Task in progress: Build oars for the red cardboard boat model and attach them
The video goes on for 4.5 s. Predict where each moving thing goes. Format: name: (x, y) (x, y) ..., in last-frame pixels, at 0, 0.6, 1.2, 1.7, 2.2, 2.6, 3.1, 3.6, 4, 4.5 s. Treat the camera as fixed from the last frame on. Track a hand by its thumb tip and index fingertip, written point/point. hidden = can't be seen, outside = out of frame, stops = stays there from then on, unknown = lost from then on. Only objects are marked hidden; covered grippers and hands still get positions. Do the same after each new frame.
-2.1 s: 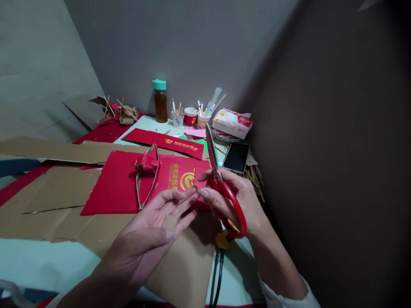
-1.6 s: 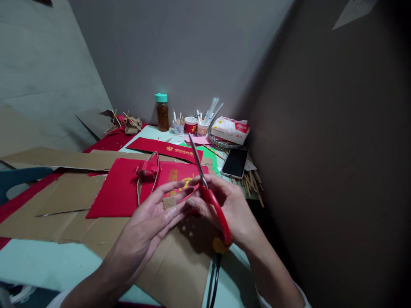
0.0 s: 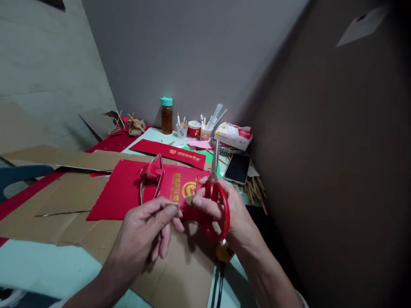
red-handled scissors: (214, 183) (222, 179) (211, 183) (209, 186) (203, 191) (201, 191) (208, 188) stops
small red and brown cardboard piece: (173, 208) (184, 197) (184, 197) (185, 197) (182, 199) (184, 201) (187, 204) (189, 205) (186, 206) (183, 205)
small rounded red and brown cardboard piece: (189, 200) (198, 194) (195, 198) (191, 200) (188, 201) (188, 203) (190, 210) (191, 210) (189, 210) (186, 208)
left hand: (179, 203)/(177, 220) (187, 198)/(188, 191) (187, 201)/(189, 192) (185, 202)/(189, 193) (181, 202)/(185, 196) (184, 204)/(188, 200) (190, 206)/(191, 203) (189, 206)/(190, 200) (186, 206)/(187, 202) (186, 209)/(182, 202)
right hand: (191, 198)/(201, 185) (196, 192)/(210, 180) (193, 200)/(202, 181) (193, 202)/(202, 181) (191, 208)/(195, 185) (192, 208)/(194, 186) (191, 203)/(196, 185) (191, 206)/(194, 185) (187, 209)/(194, 186) (183, 207)/(196, 185)

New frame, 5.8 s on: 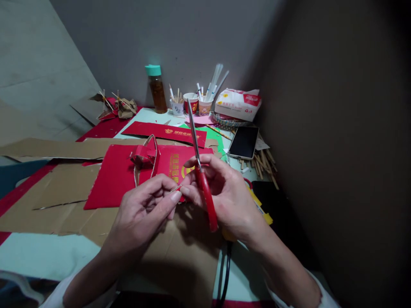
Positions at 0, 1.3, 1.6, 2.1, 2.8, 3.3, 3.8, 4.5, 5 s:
red-handled scissors: (200, 172) (201, 166) (187, 196) (178, 204) (185, 204) (180, 208) (182, 215) (172, 223) (168, 227)
small red and brown cardboard piece: (180, 192) (163, 193) (136, 171) (131, 166) (142, 170) (135, 180) (133, 189) (133, 204) (128, 214)
small rounded red and brown cardboard piece: (182, 197) (161, 190) (131, 170) (128, 166) (139, 170) (133, 180) (131, 189) hidden hidden
left hand: (181, 188)/(177, 200) (160, 183)/(158, 196) (132, 164)/(133, 172) (129, 159)/(136, 168) (136, 163)/(144, 172) (130, 177)/(138, 180) (134, 180)/(137, 189) (132, 201)/(131, 211) (132, 213)/(134, 219)
right hand: (168, 198)/(190, 166) (168, 191)/(187, 169) (157, 215)/(170, 190) (155, 223)/(164, 200) (176, 211)/(166, 199) (183, 217)/(173, 230) (175, 216)/(178, 229) (155, 241)/(162, 229) (181, 233)/(169, 242)

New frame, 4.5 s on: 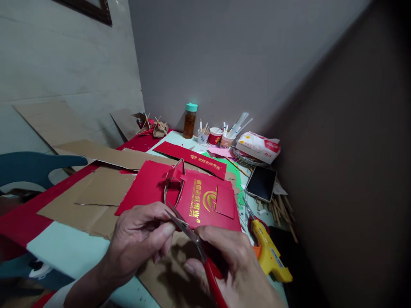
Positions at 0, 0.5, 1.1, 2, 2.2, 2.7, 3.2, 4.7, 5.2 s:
red-handled scissors: (202, 252) (201, 254) (192, 270) (219, 243) (230, 229) (214, 230) (227, 218) (205, 236) (207, 236)
small red and brown cardboard piece: (176, 224) (176, 233) (167, 256) (174, 269) (194, 245) (191, 249) (198, 241) (193, 197) (197, 200)
small rounded red and brown cardboard piece: hidden hidden hidden (171, 272) (192, 249) (190, 251) (194, 243) (190, 200) (194, 203)
left hand: (174, 220)/(176, 231) (177, 233)/(182, 239) (163, 251)/(168, 267) (179, 268)/(171, 273) (198, 246)/(191, 254) (192, 242)/(187, 254) (197, 237)/(187, 247) (194, 200)/(187, 203) (199, 203)/(192, 204)
right hand: (185, 265)/(192, 255) (211, 264)/(205, 271) (195, 285)/(193, 287) outside/(193, 246) (186, 269)/(205, 228) (194, 268)/(200, 239) (198, 252)/(210, 224) (177, 259)/(191, 238) (186, 248)/(192, 235)

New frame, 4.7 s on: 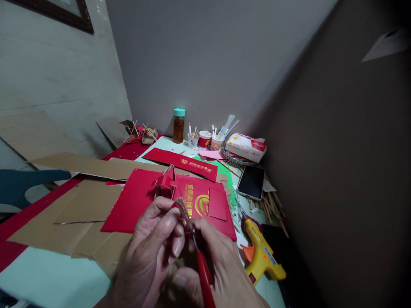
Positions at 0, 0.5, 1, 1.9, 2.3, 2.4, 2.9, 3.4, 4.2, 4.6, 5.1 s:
red-handled scissors: (196, 244) (199, 243) (200, 248) (195, 255) (198, 259) (197, 261) (192, 261) (188, 266) (181, 292) (203, 256) (218, 205)
small red and brown cardboard piece: (180, 205) (184, 208) (183, 212) (176, 223) (175, 229) (174, 232) (173, 240) (166, 251) (144, 276) (96, 293) (109, 262)
small rounded red and brown cardboard piece: (177, 209) (181, 211) (180, 215) (175, 224) (173, 230) (173, 233) (172, 242) (166, 253) (144, 277) (95, 295) (108, 263)
left hand: (181, 208)/(175, 212) (186, 211)/(179, 213) (185, 212)/(176, 215) (179, 224)/(174, 226) (178, 228)/(173, 230) (177, 229)/(171, 233) (177, 237)/(170, 242) (172, 249)/(165, 250) (150, 277)/(143, 284) (97, 285)/(94, 299) (110, 256)/(106, 266)
right hand: (166, 273)/(182, 248) (177, 260)/(184, 245) (175, 260)/(187, 259) (168, 272)/(181, 262) (179, 270)/(184, 268) (182, 270)/(188, 275) (169, 290)/(180, 263) (182, 279)/(183, 282) (180, 299)/outside (185, 257)/(194, 256) (222, 215)/(220, 203)

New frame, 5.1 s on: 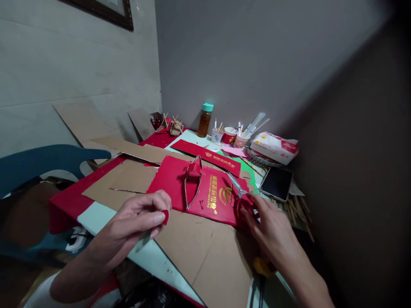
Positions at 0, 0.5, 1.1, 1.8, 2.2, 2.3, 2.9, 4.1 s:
small red and brown cardboard piece: (165, 216) (165, 214) (164, 202) (152, 191) (148, 186) (149, 186) (154, 185) (235, 201)
small rounded red and brown cardboard piece: (164, 217) (165, 214) (157, 203) (151, 192) (148, 186) (149, 186) (154, 186) (235, 201)
left hand: (166, 213)/(163, 219) (173, 206)/(170, 198) (167, 202)/(175, 199) (157, 190)/(158, 187) (159, 187)/(154, 184) (159, 188)/(154, 184) (164, 182)/(162, 185) (237, 195)/(238, 203)
right hand: (247, 206)/(244, 196) (245, 208)/(239, 198) (218, 234)/(201, 207) (159, 243)/(161, 217) (148, 262)/(148, 236) (150, 255)/(150, 227) (131, 269)/(136, 277) (233, 204)/(230, 194)

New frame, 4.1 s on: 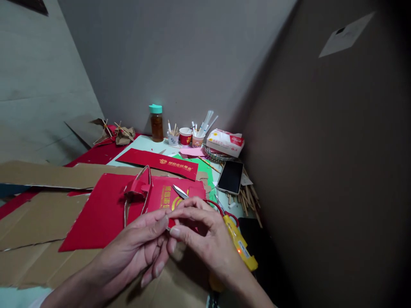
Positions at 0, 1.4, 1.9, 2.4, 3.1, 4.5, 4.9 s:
small red and brown cardboard piece: (171, 223) (174, 235) (163, 224) (160, 218) (167, 228) stops
small rounded red and brown cardboard piece: (171, 223) (177, 219) (177, 219) (201, 211) (177, 233) stops
left hand: (173, 215)/(177, 223) (179, 226)/(181, 242) (172, 223)/(170, 234) (164, 212)/(168, 219) (167, 228)/(167, 228) (177, 232)/(171, 222) (173, 222)/(166, 230)
right hand: (167, 228)/(163, 217) (179, 218)/(170, 218) (178, 215)/(174, 220) (202, 201)/(199, 212) (176, 223)/(173, 226) (167, 232)/(169, 225) (177, 221)/(176, 234)

